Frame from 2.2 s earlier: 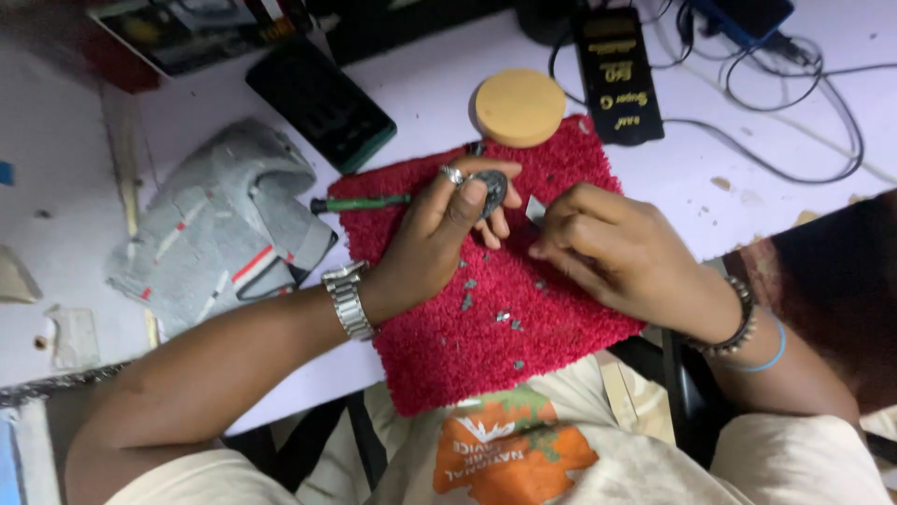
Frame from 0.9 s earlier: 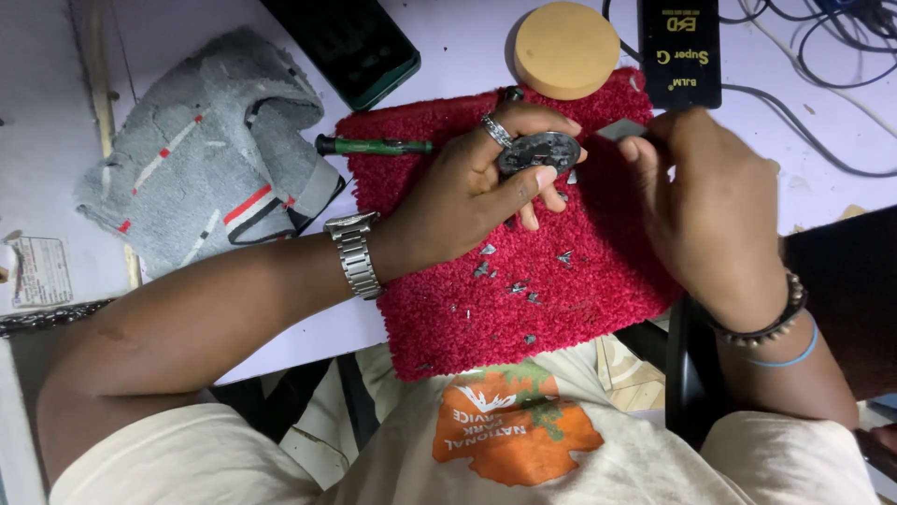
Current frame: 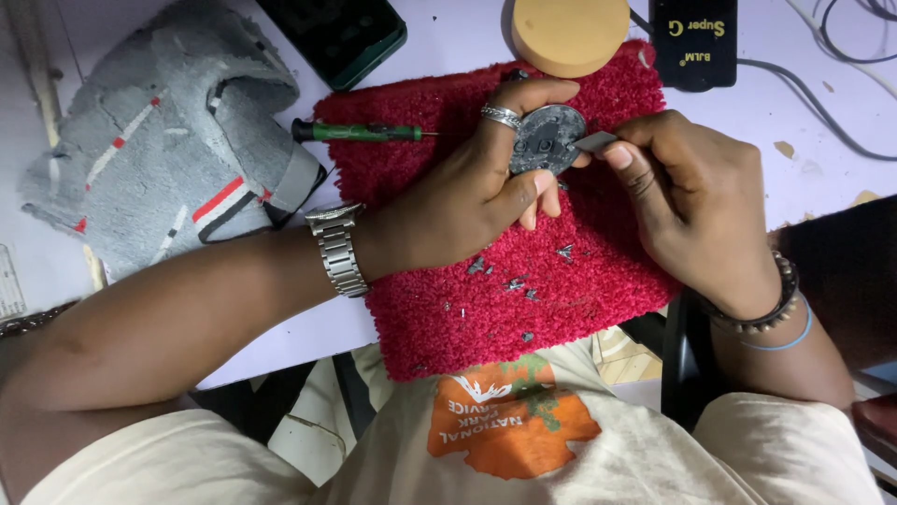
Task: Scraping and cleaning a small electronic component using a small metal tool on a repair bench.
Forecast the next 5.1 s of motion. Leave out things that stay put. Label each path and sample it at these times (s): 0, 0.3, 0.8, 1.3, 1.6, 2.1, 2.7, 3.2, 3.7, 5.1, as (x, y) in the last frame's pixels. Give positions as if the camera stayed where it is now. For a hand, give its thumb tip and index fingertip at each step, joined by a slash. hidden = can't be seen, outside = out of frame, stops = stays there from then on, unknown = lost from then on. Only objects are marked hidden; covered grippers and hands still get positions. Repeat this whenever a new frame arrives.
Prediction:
round dark gray disc component: (548, 139) (559, 144) (556, 143) (554, 148) (555, 153) (562, 156) (558, 147) (557, 149) (561, 159) (572, 160)
small flat metal blade: (596, 142) (601, 140) (593, 145) (580, 154) (579, 160) (579, 166) (592, 152) (587, 158) (586, 166) (586, 179)
left hand: (545, 175)/(571, 94) (546, 166)/(593, 82) (538, 164)/(569, 109) (537, 169)/(565, 118) (541, 181)/(563, 136) (545, 186)/(573, 125) (539, 167)/(571, 123) (542, 175)/(572, 122) (546, 191)/(577, 133) (521, 187)/(581, 130)
right hand: (611, 148)/(607, 156) (620, 139)/(619, 150) (610, 146)/(614, 154) (591, 153)/(595, 167) (585, 157)/(594, 174) (589, 154)/(596, 198) (616, 149)/(616, 135) (609, 151)/(612, 167) (602, 152)/(603, 174) (608, 163)/(607, 207)

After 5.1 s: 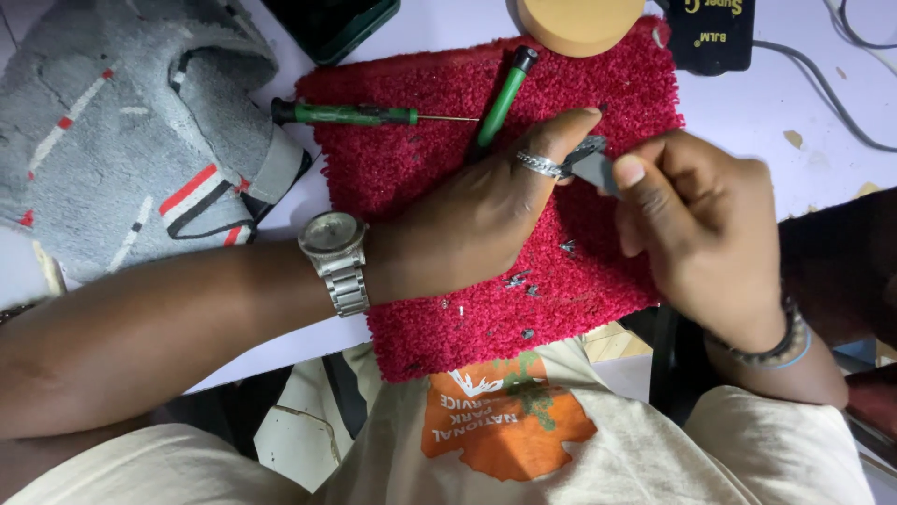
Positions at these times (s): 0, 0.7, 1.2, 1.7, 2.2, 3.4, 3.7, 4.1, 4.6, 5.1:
round dark gray disc component: (582, 151) (573, 151) (572, 149) (571, 144) (571, 144) (565, 126) (556, 113) (566, 109) (567, 118) (564, 116)
small flat metal blade: (596, 173) (593, 157) (591, 164) (591, 165) (589, 167) (608, 148) (593, 148) (595, 142) (592, 147) (600, 149)
left hand: (525, 179)/(593, 119) (553, 175)/(588, 116) (551, 171)/(584, 117) (546, 162)/(573, 113) (545, 166)/(582, 121) (554, 149)/(597, 67) (537, 111)/(580, 40) (552, 113)/(595, 19) (552, 120)/(600, 59) (544, 121)/(587, 64)
right hand: (621, 156)/(617, 203) (604, 145)/(611, 164) (632, 140)/(604, 163) (609, 151)/(613, 166) (637, 145)/(609, 164) (645, 144)/(634, 163) (613, 169)/(617, 157) (612, 153)/(588, 174) (601, 157)/(585, 185) (616, 162)/(603, 183)

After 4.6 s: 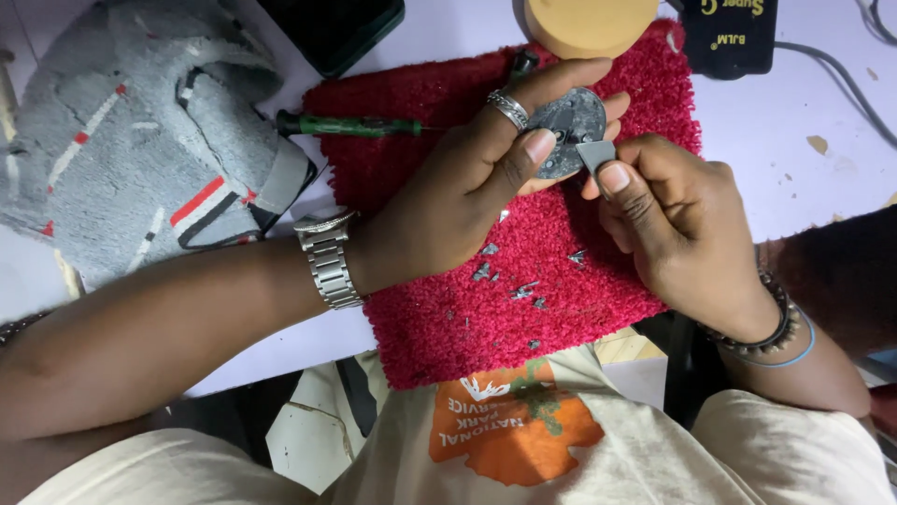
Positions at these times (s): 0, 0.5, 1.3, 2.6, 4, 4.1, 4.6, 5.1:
round dark gray disc component: (568, 132) (565, 130) (582, 165) (569, 148) (562, 145) stops
small flat metal blade: (597, 156) (605, 159) (605, 172) (585, 163) (577, 163) (577, 163) (580, 163) (593, 154)
left hand: (550, 137)/(604, 70) (543, 136)/(590, 75) (566, 164)/(628, 147) (557, 147)/(615, 119) (557, 140)/(603, 114) (555, 140)/(602, 115) (544, 126)/(587, 95) (540, 131)/(594, 101)
right hand: (606, 167)/(591, 194) (622, 173)/(609, 193) (647, 195)/(621, 186) (603, 165)/(590, 205) (594, 163)/(578, 209) (592, 162)/(576, 208) (592, 164)/(583, 203) (602, 167)/(601, 180)

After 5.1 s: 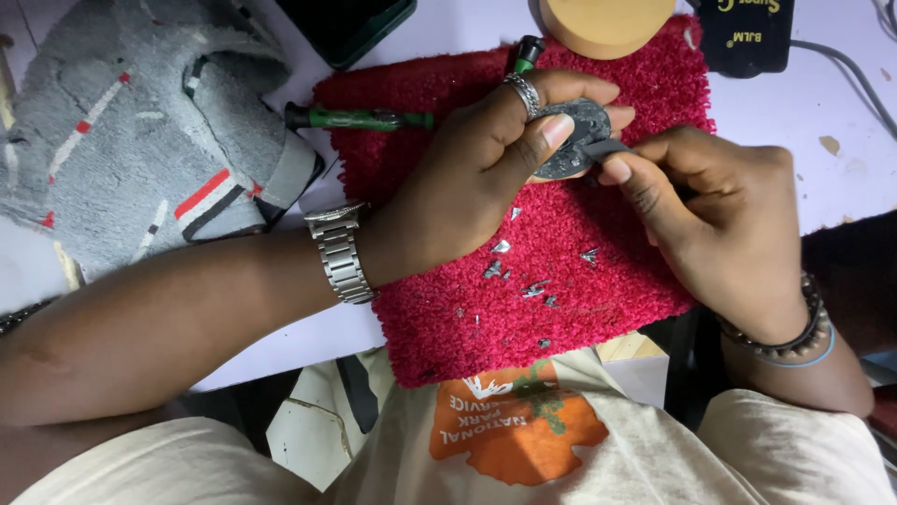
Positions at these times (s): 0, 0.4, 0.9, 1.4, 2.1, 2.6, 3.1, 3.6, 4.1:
small flat metal blade: (604, 150) (618, 147) (610, 156) (592, 152) (590, 157) (586, 154) (576, 151) (570, 154) (588, 143)
left hand: (557, 124)/(609, 95) (570, 130)/(627, 106) (567, 144)/(619, 90) (558, 130)/(609, 89) (568, 133)/(622, 99) (557, 123)/(609, 91) (552, 119)/(604, 88) (556, 121)/(606, 86) (561, 113)/(621, 72)
right hand: (614, 163)/(612, 177) (655, 145)/(649, 161) (639, 148)/(638, 183) (626, 147)/(609, 178) (621, 152)/(593, 178) (616, 159)/(612, 185) (593, 155)/(588, 181) (585, 158)/(577, 189) (606, 148)/(596, 173)

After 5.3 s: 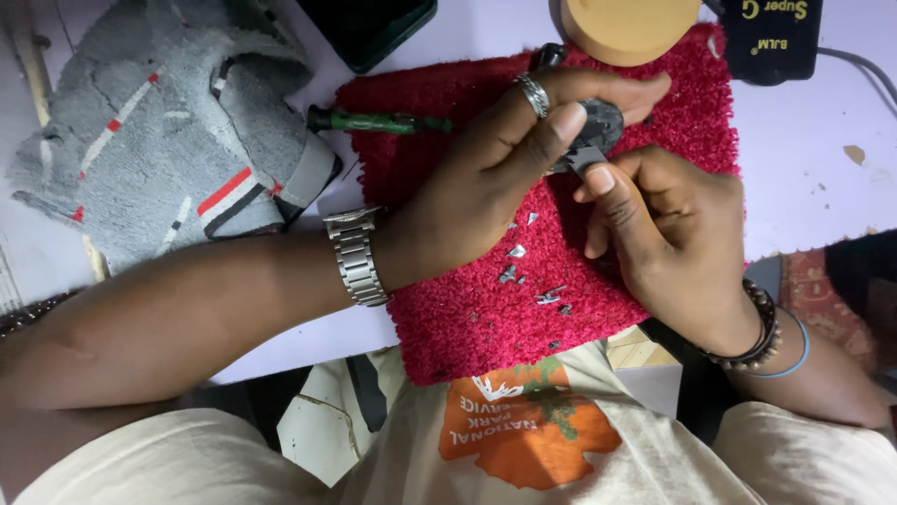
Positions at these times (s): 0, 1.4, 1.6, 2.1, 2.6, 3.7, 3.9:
round dark gray disc component: (589, 132) (584, 137) (580, 140) (636, 159) (612, 155) (629, 173) (620, 161)
left hand: (576, 115)/(649, 87) (571, 125)/(621, 83) (572, 126)/(630, 97) (635, 177)/(690, 112) (620, 155)/(639, 126) (638, 180)/(658, 145) (623, 169)/(654, 140)
right hand: (598, 168)/(585, 200) (583, 170)/(577, 214) (578, 179)/(579, 214) (643, 169)/(636, 190) (608, 182)/(615, 150) (594, 214)/(595, 195) (584, 212)/(595, 192)

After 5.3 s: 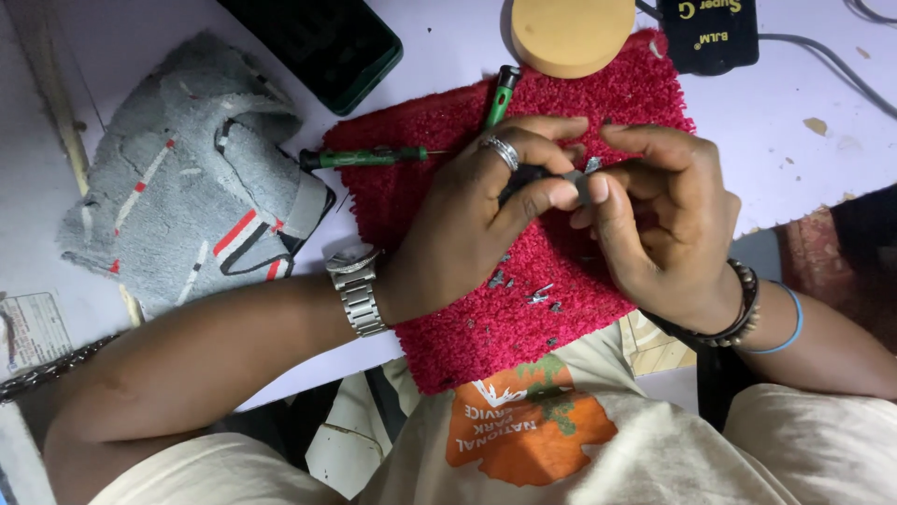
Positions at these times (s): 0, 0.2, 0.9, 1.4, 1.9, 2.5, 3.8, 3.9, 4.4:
round dark gray disc component: (524, 182) (523, 180) (515, 177) (555, 193) (543, 176) (567, 171) (563, 174) (565, 170) (558, 157)
small flat metal blade: (576, 187) (578, 184) (603, 162) (623, 144) (609, 136) (595, 128) (649, 116) (678, 99) (677, 71)
left hand: (566, 187)/(565, 178) (563, 186)/(560, 177) (550, 160)/(562, 154) (555, 175)/(576, 157) (535, 171)/(563, 132) (575, 191)/(577, 153) (550, 196)/(563, 150) (557, 194)/(578, 140) (545, 176)/(561, 124)
right hand: (600, 181)/(621, 142) (603, 175)/(622, 141) (570, 222)/(546, 199) (655, 165)/(635, 121) (553, 207)/(557, 194) (603, 148)/(600, 152) (623, 140)/(645, 140) (651, 120)/(680, 126) (686, 117)/(652, 93)

